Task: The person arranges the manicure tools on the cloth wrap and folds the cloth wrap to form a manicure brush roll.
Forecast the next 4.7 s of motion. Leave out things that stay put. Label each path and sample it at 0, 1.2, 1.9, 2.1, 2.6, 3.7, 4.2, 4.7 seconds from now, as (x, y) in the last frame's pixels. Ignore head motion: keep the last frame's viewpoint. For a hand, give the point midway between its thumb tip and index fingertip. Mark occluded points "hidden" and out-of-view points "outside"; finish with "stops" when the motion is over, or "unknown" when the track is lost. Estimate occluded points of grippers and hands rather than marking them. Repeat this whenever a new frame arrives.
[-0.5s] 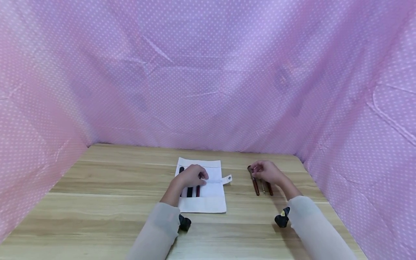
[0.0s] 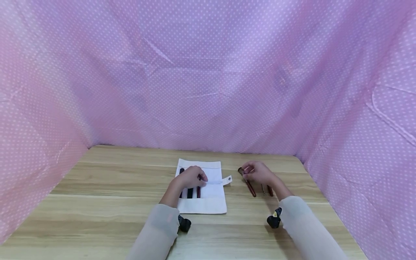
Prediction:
red-handled makeup brush: (248, 183) (229, 162) (210, 161) (209, 163) (208, 167) (207, 177) stops
right hand: (242, 174) (222, 155) (209, 151) (209, 153) (208, 158) (206, 168) (205, 166) (207, 170)

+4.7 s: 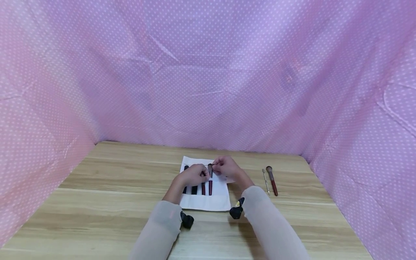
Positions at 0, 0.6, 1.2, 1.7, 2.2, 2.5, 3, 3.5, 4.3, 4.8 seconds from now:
thin metal cuticle pusher: (266, 181) (266, 181) (266, 181) (266, 181) (266, 181) (267, 185) (259, 184) (257, 182) (251, 178) (245, 171)
right hand: (212, 168) (212, 175) (228, 165) (256, 167) (262, 175) (261, 177) (252, 178) (248, 177) (243, 168) (240, 162)

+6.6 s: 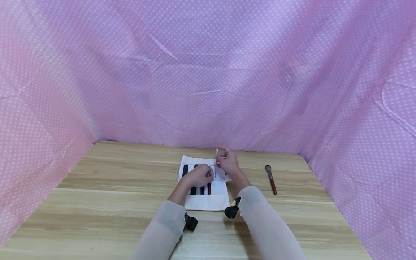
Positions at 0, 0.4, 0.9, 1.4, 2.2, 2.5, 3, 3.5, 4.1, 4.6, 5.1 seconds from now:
thin metal cuticle pusher: (216, 164) (215, 169) (215, 172) (215, 175) (216, 183) stops
right hand: (216, 153) (214, 158) (213, 161) (215, 166) (215, 174) (216, 176) (221, 169) (247, 161) (273, 170) (267, 176) (264, 177)

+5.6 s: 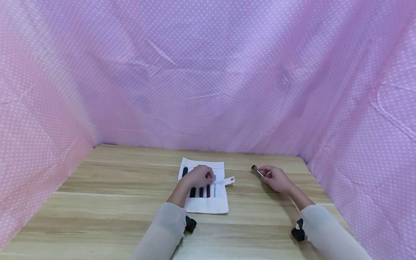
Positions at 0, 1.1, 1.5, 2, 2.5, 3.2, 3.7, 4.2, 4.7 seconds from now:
red-handled makeup brush: (263, 177) (244, 166) (234, 161) (230, 157) (224, 162) (222, 169) (222, 172) (222, 174) (221, 179)
right hand: (260, 176) (240, 161) (232, 155) (231, 148) (225, 153) (222, 161) (221, 163) (221, 165) (221, 167)

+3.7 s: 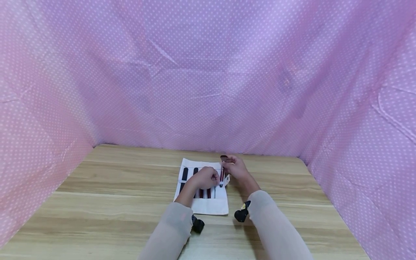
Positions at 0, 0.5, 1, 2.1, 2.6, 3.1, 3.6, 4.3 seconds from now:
thin metal cuticle pusher: (215, 191) (215, 191) (215, 191) (215, 191) (215, 191) (215, 191) (215, 191) (216, 180)
red-handled makeup brush: (222, 172) (222, 174) (221, 179) (221, 185) (221, 185) (221, 185) (221, 185) (222, 179)
left hand: (217, 185) (217, 185) (217, 184) (218, 185) (218, 184) (216, 179) (207, 173) (201, 173)
right hand: (222, 163) (221, 165) (221, 167) (223, 173) (229, 168) (231, 164) (224, 172) (208, 204)

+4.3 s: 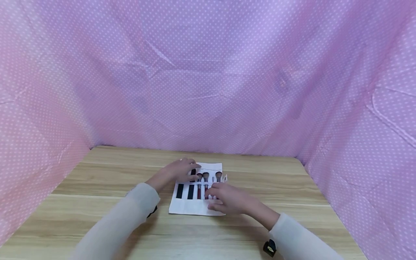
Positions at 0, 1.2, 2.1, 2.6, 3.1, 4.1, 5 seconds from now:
white cloth wrap: (199, 188) (205, 193) (206, 196) (208, 196) (208, 197) (211, 198) (211, 195)
red-handled makeup brush: (206, 186) (209, 186) (210, 190) (212, 189) (209, 189) (213, 190) (214, 189)
left hand: (198, 174) (193, 188) (192, 195) (193, 203) (191, 203) (194, 211) (183, 210)
right hand: (205, 204) (223, 206) (216, 200) (221, 197) (216, 208) (224, 211) (235, 214)

